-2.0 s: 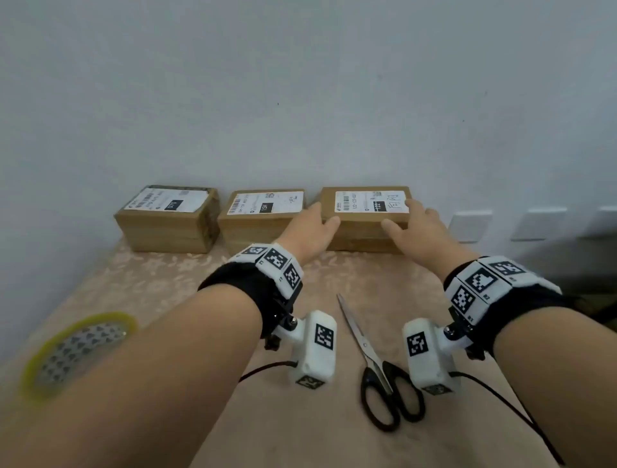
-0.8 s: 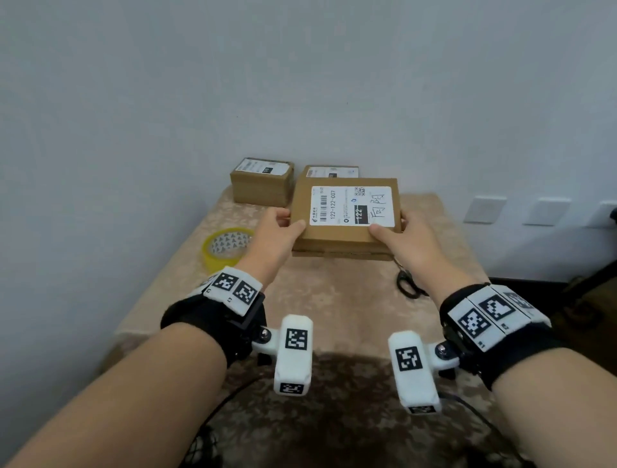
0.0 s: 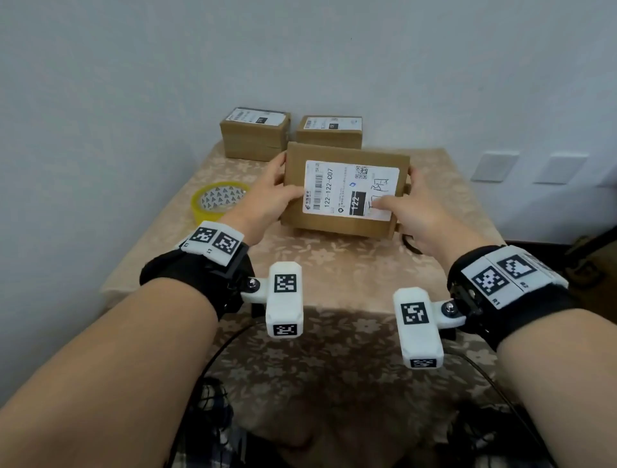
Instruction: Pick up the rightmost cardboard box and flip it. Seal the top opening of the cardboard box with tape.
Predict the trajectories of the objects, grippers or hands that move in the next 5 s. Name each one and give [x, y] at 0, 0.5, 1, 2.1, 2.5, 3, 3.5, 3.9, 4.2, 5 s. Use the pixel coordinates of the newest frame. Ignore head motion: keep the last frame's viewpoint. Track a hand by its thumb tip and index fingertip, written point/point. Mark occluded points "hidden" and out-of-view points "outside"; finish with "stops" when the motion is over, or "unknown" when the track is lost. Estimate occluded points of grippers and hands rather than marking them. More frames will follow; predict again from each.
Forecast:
cardboard box with torn corners: [345, 191] [344, 190] [333, 218] [327, 215] [333, 214] [345, 211] [337, 203] stops
yellow roll of packing tape: [221, 203] [221, 203] [221, 203] [221, 203] [221, 203] [221, 203] [218, 205] [276, 155] [342, 140] [353, 169]
left hand: [304, 186]/[293, 156] [292, 175]/[301, 153] [296, 203]/[306, 192] [335, 218]/[356, 208] [360, 213]/[355, 217] [349, 209]/[317, 186] [266, 208]/[246, 191] [267, 160]/[264, 154] [341, 146]/[338, 140] [321, 130]/[322, 133]
right hand: [372, 199]/[394, 166] [387, 178]/[391, 157] [367, 220]/[357, 203] [354, 220]/[355, 211] [358, 211]/[363, 192] [351, 202]/[374, 193] [327, 194]/[379, 185] [328, 153]/[339, 148] [337, 138]/[331, 132] [345, 144]/[356, 162]

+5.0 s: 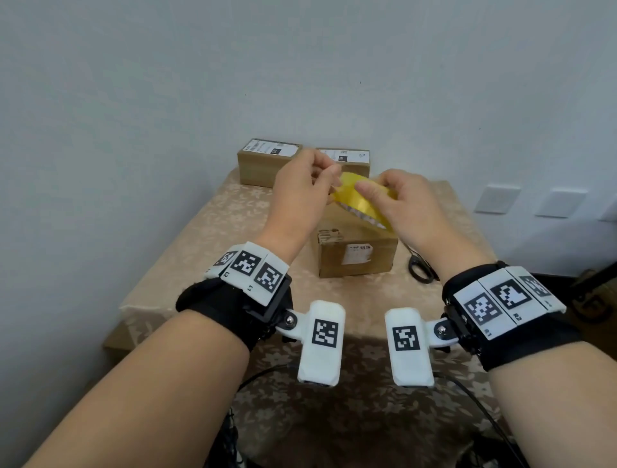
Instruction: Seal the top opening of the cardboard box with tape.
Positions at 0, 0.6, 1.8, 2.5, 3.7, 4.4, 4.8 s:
yellow roll of packing tape: [362, 202] [377, 203] [389, 228] [404, 212] [412, 209] [400, 206] [416, 204]
left hand: [333, 166]/[335, 170] [314, 178]/[317, 182] [326, 216]/[325, 215] [331, 197]/[331, 212] [320, 204]/[326, 210] [321, 202]/[317, 212] [322, 213]/[320, 223]
right hand: [356, 180]/[365, 195] [378, 159]/[391, 189] [399, 179]/[393, 202] [395, 158]/[410, 188] [405, 161]/[435, 176] [386, 167]/[424, 173] [389, 181]/[435, 162]

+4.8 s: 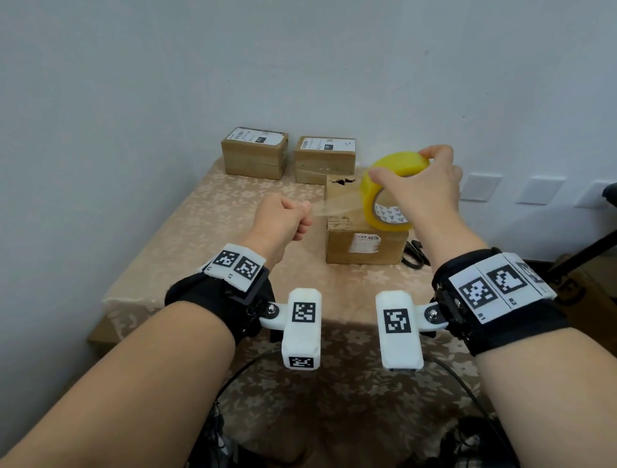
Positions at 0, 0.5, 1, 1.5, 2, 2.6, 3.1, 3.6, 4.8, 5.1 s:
cardboard box with torn corners: [364, 221] [364, 221] [364, 221] [364, 221] [364, 221] [364, 221] [364, 221] [364, 221] [357, 197] [359, 199]
yellow roll of packing tape: [397, 191] [400, 187] [327, 246] [292, 268] [306, 256] [305, 236] [284, 225] [286, 209] [287, 212] [294, 214]
left hand: [306, 201]/[304, 212] [308, 195]/[303, 204] [282, 141]/[267, 145] [302, 165]/[289, 159] [309, 200]/[301, 226] [314, 195]/[315, 212] [305, 184]/[279, 208] [309, 177]/[297, 194] [326, 193]/[316, 195] [322, 188]/[304, 192]
right hand: [371, 168]/[417, 150] [364, 172]/[410, 145] [316, 194]/[339, 215] [285, 188]/[289, 183] [315, 163]/[315, 174] [327, 148]/[327, 157] [362, 158]/[361, 165] [363, 173]/[365, 181] [349, 190]/[354, 172] [328, 200]/[343, 185]

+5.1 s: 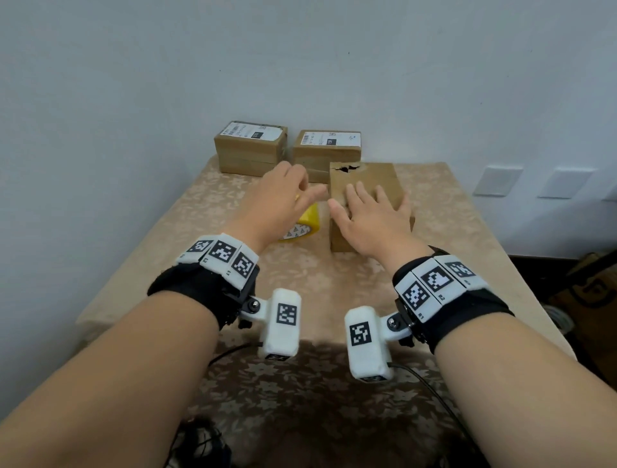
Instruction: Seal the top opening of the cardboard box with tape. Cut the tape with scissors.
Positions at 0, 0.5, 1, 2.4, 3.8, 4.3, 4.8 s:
cardboard box with torn corners: [368, 206] [366, 217] [357, 227] [360, 220] [350, 219] stops
yellow roll of packing tape: [293, 219] [300, 226] [289, 247] [289, 249] [284, 250] [274, 249] [280, 248]
black-handled scissors: hidden hidden hidden hidden [406, 174] [328, 194] [345, 207]
left hand: [325, 188]/[303, 193] [311, 243]/[302, 225] [320, 231]/[317, 207] [323, 231]/[315, 211] [312, 216]/[296, 222] [312, 218]/[293, 220] [322, 234]/[307, 214]
right hand: [332, 201]/[348, 184] [340, 214]/[349, 189] [346, 211]/[350, 195] [334, 222]/[354, 192] [411, 198]/[411, 185] [322, 221]/[348, 195] [329, 222]/[343, 226]

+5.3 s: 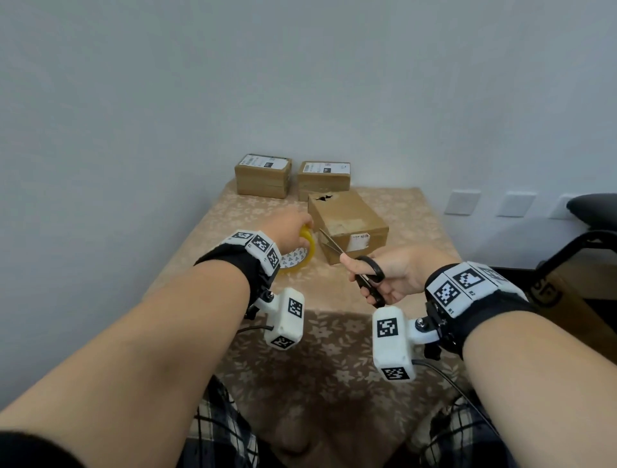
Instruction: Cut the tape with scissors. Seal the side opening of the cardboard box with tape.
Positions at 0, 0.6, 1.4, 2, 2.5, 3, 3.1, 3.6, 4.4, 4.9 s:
cardboard box with torn corners: [347, 225] [347, 225] [347, 225] [347, 225] [347, 225] [347, 225] [347, 225] [347, 225] [331, 220] [372, 238]
yellow roll of packing tape: [290, 249] [287, 248] [289, 247] [289, 251] [286, 253] [276, 254] [274, 250] [247, 233] [282, 234] [307, 234]
black-handled scissors: [351, 262] [337, 265] [338, 256] [337, 254] [337, 255] [340, 268] [339, 268] [285, 256] [298, 261] [298, 261]
left hand: [308, 242]/[309, 225] [309, 238]/[309, 228] [308, 228]/[295, 231] [308, 229]/[302, 231] [303, 227]/[299, 233] [293, 220]/[294, 228] [289, 216]/[289, 224] [253, 202]/[255, 209] [293, 204]/[294, 211] [320, 198]/[321, 204]
right hand: [336, 256]/[350, 283] [318, 256]/[333, 281] [317, 250]/[330, 269] [318, 247]/[331, 268] [324, 246]/[334, 272] [324, 280]/[357, 283] [322, 283]/[355, 284] [295, 263]/[301, 273] [335, 214]/[346, 210] [357, 225]/[391, 222]

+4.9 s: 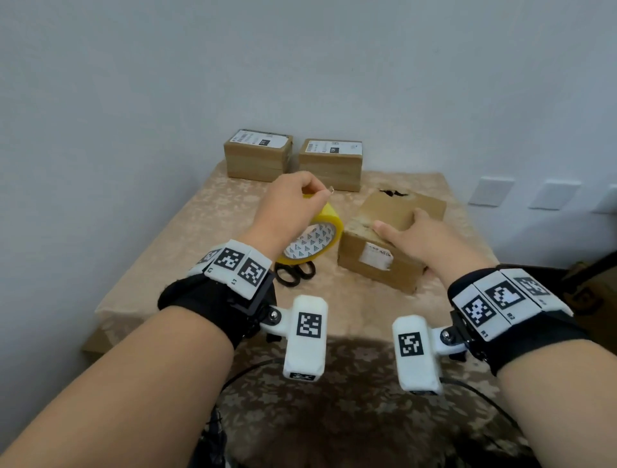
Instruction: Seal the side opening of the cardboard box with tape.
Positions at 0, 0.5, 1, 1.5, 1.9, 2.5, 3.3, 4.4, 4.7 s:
cardboard box with torn corners: [391, 237] [398, 235] [400, 228] [400, 228] [400, 228] [400, 228] [407, 229] [421, 230] [420, 230]
yellow roll of packing tape: [308, 233] [310, 243] [326, 230] [324, 221] [317, 238] [326, 241] [326, 233] [312, 229] [312, 236]
left hand: [326, 186]/[327, 194] [334, 194]/[331, 203] [356, 196]/[350, 191] [348, 207]/[342, 183] [349, 213]/[346, 195] [353, 213]/[351, 204] [348, 219]/[338, 195] [328, 214]/[336, 197] [330, 215]/[338, 202]
right hand: [372, 221]/[414, 217] [365, 242]/[373, 209] [346, 197]/[349, 203] [350, 187]/[359, 199] [364, 186]/[372, 195] [366, 195]/[372, 204] [355, 231]/[352, 195] [357, 207]/[376, 208] [356, 209]/[381, 192]

